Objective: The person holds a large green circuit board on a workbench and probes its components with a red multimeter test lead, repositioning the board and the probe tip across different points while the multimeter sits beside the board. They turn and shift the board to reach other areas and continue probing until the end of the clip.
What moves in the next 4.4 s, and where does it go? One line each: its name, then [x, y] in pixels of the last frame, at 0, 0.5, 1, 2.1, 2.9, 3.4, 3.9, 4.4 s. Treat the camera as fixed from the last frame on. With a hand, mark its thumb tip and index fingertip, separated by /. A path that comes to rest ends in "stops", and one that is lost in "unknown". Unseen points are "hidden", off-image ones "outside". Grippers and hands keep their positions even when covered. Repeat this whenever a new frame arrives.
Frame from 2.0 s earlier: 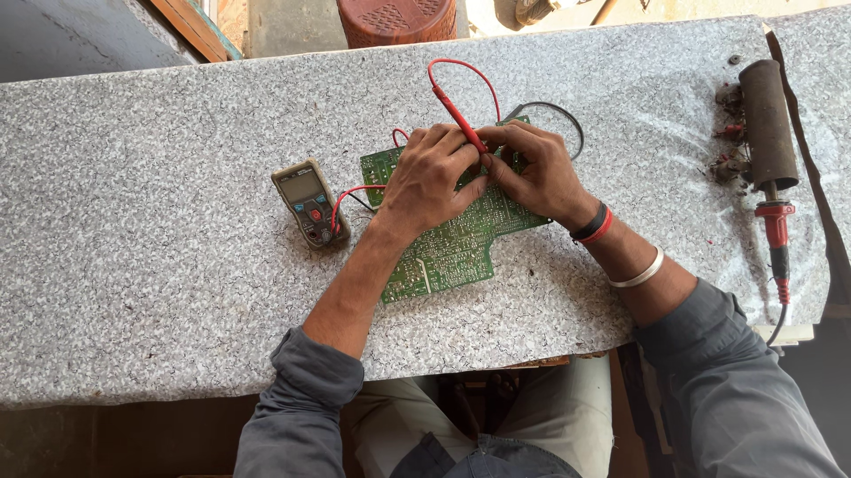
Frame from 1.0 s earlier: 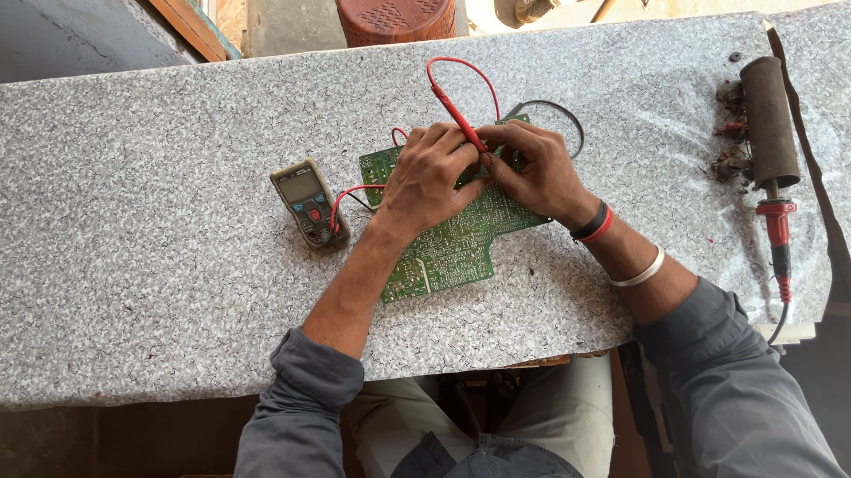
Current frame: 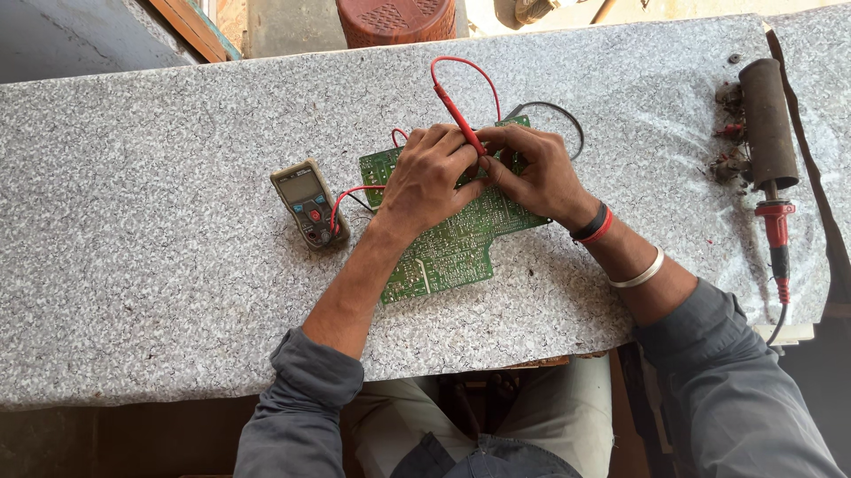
red multimeter test probe: [459, 119] [461, 120] [475, 118] [526, 166] [535, 157] [526, 150] stops
left hand: [487, 186]/[477, 164] [491, 195]/[476, 163] [484, 194]/[477, 161] [470, 168]/[468, 150] [482, 152]/[453, 154] [471, 158]/[454, 149] [483, 155]/[453, 142] [475, 156]/[463, 150]
right hand: [481, 164]/[476, 136] [479, 168]/[481, 152] [478, 168]/[485, 153] [497, 158]/[474, 126] [487, 142]/[502, 97] [493, 139]/[489, 122] [495, 152]/[485, 125] [505, 150]/[485, 125]

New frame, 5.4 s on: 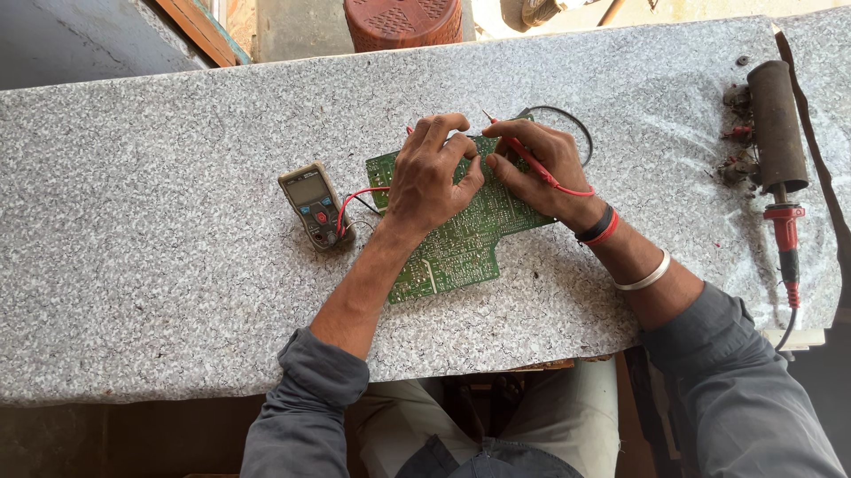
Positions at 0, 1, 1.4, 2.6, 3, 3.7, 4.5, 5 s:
left hand: [478, 161]/[468, 156] [472, 163]/[473, 155] [485, 161]/[473, 155] [485, 163]/[473, 157] [488, 166]/[473, 163] [479, 159]/[475, 134] [480, 162]/[473, 151] [482, 168]/[471, 159]

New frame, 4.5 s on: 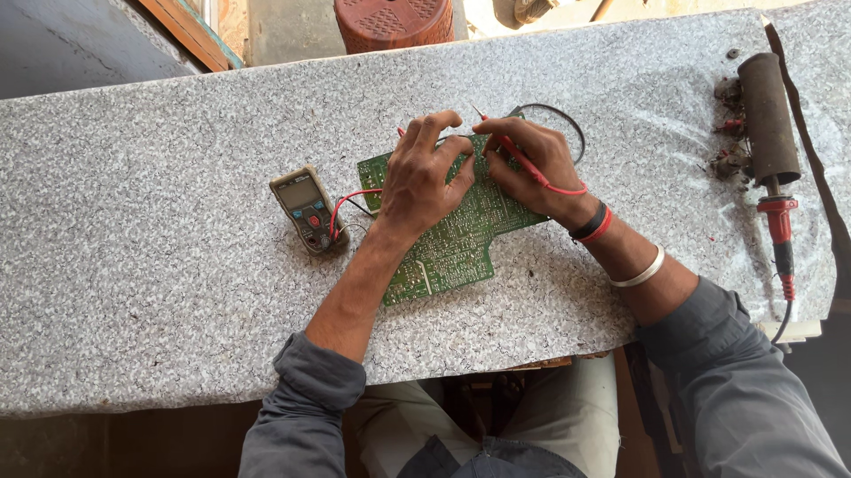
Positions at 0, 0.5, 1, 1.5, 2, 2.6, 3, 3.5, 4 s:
left hand: [473, 161]/[465, 150] [474, 167]/[463, 158] [474, 170]/[464, 159] [476, 170]/[466, 158] [478, 173]/[467, 155] [478, 176]/[476, 153] [477, 175]/[477, 155] [480, 172]/[477, 162] [480, 173]/[477, 163]
right hand: [493, 155]/[481, 125] [492, 161]/[477, 133] [492, 163]/[475, 134] [491, 164]/[475, 135] [488, 165]/[474, 135] stops

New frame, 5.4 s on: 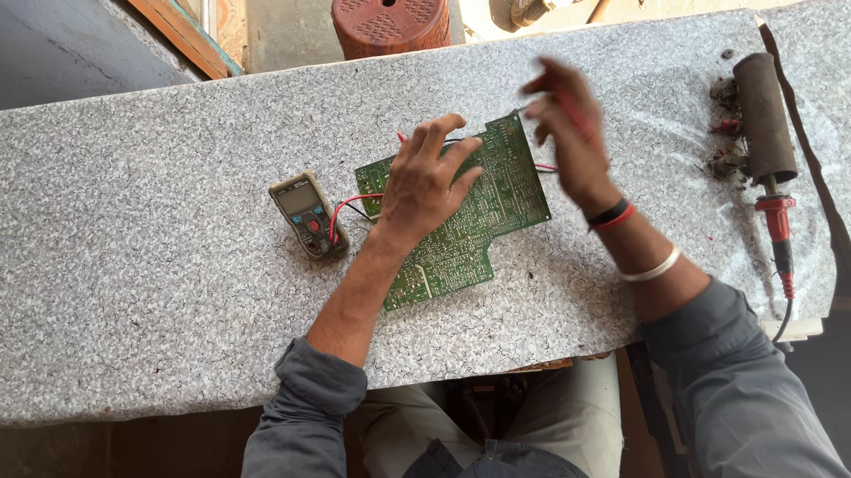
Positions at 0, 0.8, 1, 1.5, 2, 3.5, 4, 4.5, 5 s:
red multimeter test probe: [573, 112] [542, 114] [566, 94] [521, 128] stops
left hand: [482, 171]/[477, 147] [481, 174]/[471, 129] [480, 176]/[473, 131] [492, 185]/[486, 140] stops
right hand: [541, 105]/[540, 66] [544, 82]/[503, 91] [566, 66]/[524, 68] [506, 113]/[481, 115] stops

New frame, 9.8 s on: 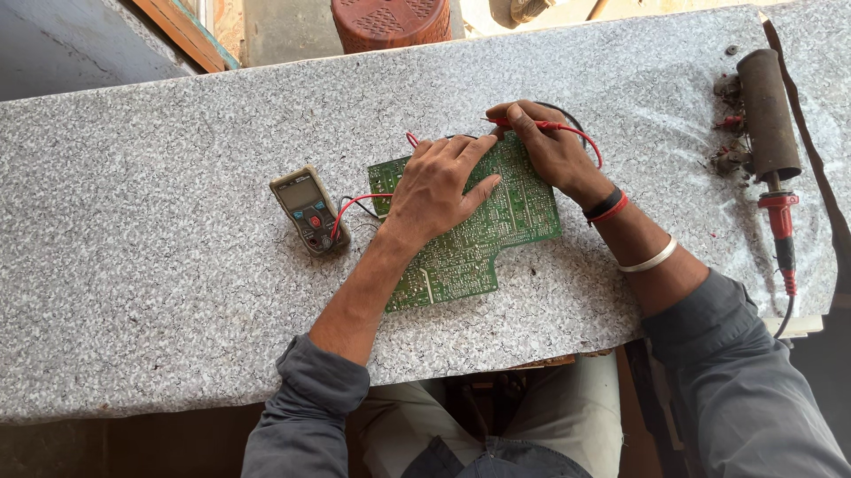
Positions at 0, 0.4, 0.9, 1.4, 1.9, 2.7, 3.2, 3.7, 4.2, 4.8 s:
red multimeter test probe: [527, 123] [526, 124] [526, 123] [526, 122] [527, 122] [527, 123] [560, 99] [531, 124] stops
right hand: [510, 109]/[487, 115] [510, 109]/[488, 115] [510, 109]/[488, 115] [510, 108]/[488, 114] [509, 108]/[487, 114] [510, 110]/[488, 115] [526, 91]/[515, 85] [502, 125]/[495, 116] stops

